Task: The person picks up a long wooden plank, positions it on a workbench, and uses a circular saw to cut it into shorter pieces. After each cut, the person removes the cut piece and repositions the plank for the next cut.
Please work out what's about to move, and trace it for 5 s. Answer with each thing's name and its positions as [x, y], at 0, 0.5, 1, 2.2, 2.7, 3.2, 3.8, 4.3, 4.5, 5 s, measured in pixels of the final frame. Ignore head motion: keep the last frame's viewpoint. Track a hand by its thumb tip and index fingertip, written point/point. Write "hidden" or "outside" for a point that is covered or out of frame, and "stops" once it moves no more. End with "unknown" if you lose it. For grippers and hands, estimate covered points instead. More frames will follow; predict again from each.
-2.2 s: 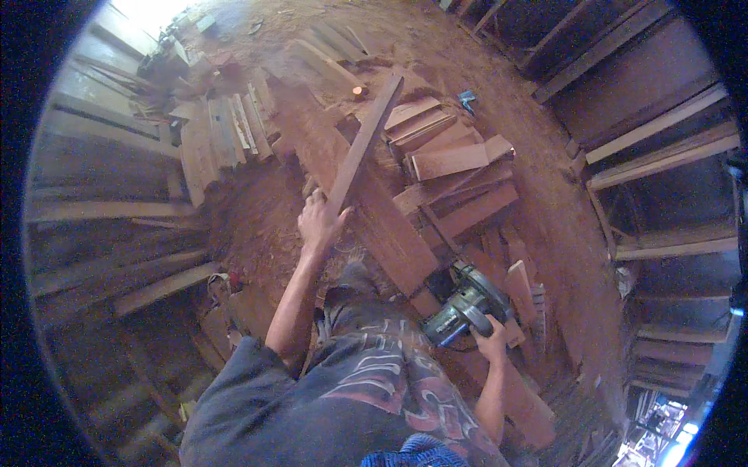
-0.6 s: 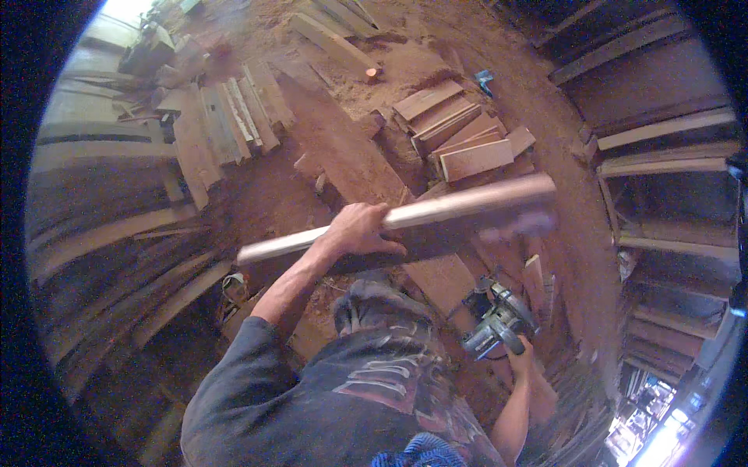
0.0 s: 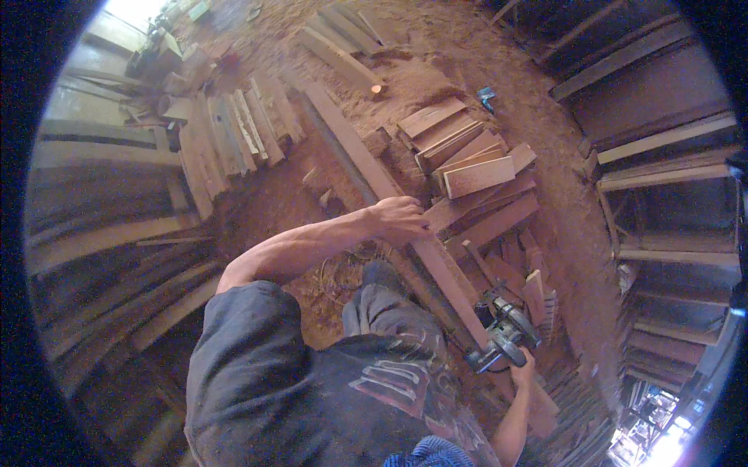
long wooden plank: [395, 207] [370, 191] [383, 204] [384, 207] [388, 222] [384, 217] [384, 219] [386, 221] [385, 223] [452, 240]
metal circular saw: [505, 332] [500, 333] [497, 330] [495, 330] [495, 326] [493, 324] [494, 323] [495, 332] [498, 333] [503, 348]
left hand: [411, 235]/[424, 232] [368, 202]/[389, 198] [392, 216]/[382, 175] [406, 206]/[356, 196] [424, 233]/[373, 219] [407, 217]/[355, 203] [407, 216]/[357, 204] [400, 210]/[352, 195] [399, 207]/[351, 193] [395, 247]/[383, 235]
right hand: [510, 361]/[518, 349] [506, 362]/[514, 354] [502, 358]/[508, 352] [498, 354]/[506, 342] [499, 352]/[506, 338] [500, 349]/[508, 337] [497, 352]/[509, 333] [498, 358]/[506, 338] [499, 357]/[509, 340] [504, 373]/[512, 363]

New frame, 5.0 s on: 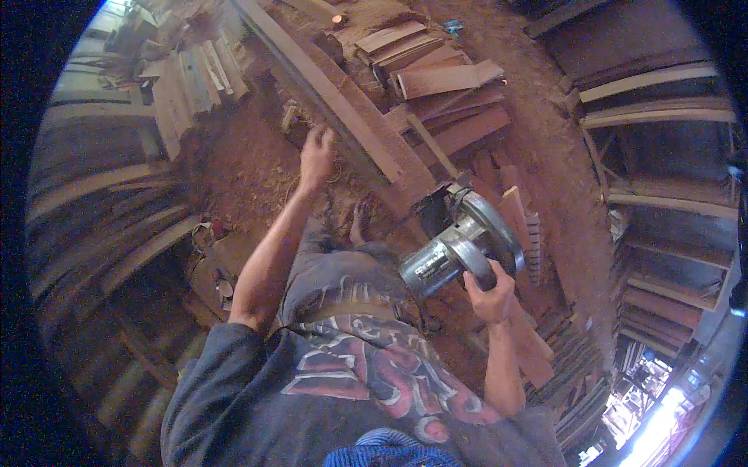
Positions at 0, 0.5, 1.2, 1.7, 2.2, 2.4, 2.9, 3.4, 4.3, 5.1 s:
left hand: [332, 132]/[323, 127] [420, 202]/[406, 200] [412, 198]/[397, 199] stops

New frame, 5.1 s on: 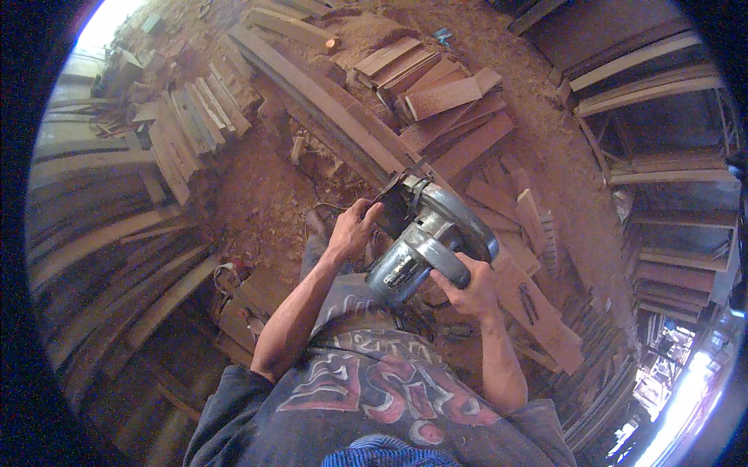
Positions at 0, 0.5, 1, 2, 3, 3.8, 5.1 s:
long wooden plank: [332, 117] [332, 117] [332, 117] [332, 117] [332, 117] [269, 103] [306, 113]
metal circular saw: [430, 237] [430, 237] [430, 236] [427, 234] [435, 244] [450, 270] [414, 239]
left hand: [380, 205]/[371, 208] [380, 205]/[370, 208] [380, 205]/[370, 207] [379, 204]/[367, 204] [353, 177]/[340, 174] [314, 114]/[271, 116] [371, 211]/[366, 210]
right hand: [433, 273]/[440, 265] [434, 275]/[444, 270] [433, 273]/[443, 269] [432, 273]/[441, 268] [444, 281]/[453, 273] [456, 303]/[481, 293] [423, 277]/[431, 263]

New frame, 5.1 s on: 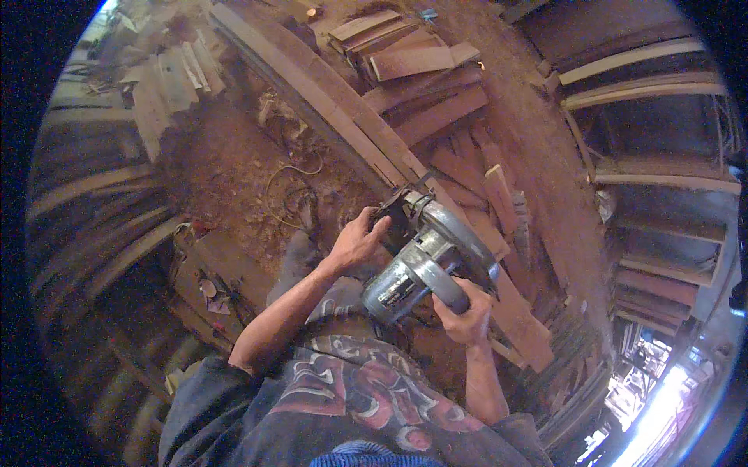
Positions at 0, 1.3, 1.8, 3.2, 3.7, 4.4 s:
left hand: [385, 219]/[376, 214] [372, 208]/[363, 213] [375, 205]/[364, 209] [376, 204]/[365, 207] [374, 206]/[363, 210] [373, 204]/[359, 210]
right hand: [437, 294]/[446, 281] [424, 287]/[435, 277] stops

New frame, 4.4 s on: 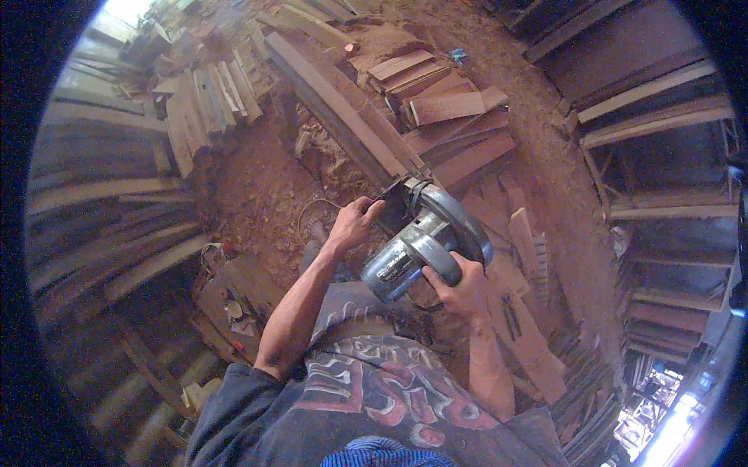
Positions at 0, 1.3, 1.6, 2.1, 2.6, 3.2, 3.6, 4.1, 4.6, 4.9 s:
left hand: [383, 202]/[370, 210] [380, 203]/[369, 206] [381, 202]/[368, 207] [363, 194]/[363, 197] [373, 202]/[372, 205] stops

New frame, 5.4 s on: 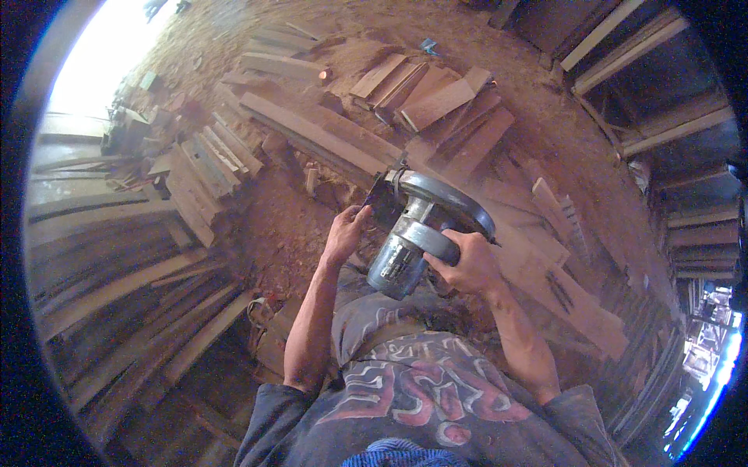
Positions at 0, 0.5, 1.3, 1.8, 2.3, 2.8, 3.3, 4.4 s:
left hand: [368, 207]/[369, 212] [367, 206]/[367, 210] [366, 206]/[367, 213] [365, 206]/[365, 209] [363, 205]/[365, 208] [357, 201]/[360, 210] [356, 202]/[360, 205] [383, 204]/[379, 208]
right hand: [427, 256]/[436, 242] [425, 257]/[434, 242] [425, 256]/[433, 243] [425, 256]/[432, 242] [424, 257]/[429, 240] [418, 260]/[423, 239] [421, 259]/[427, 238] [449, 261]/[459, 242]

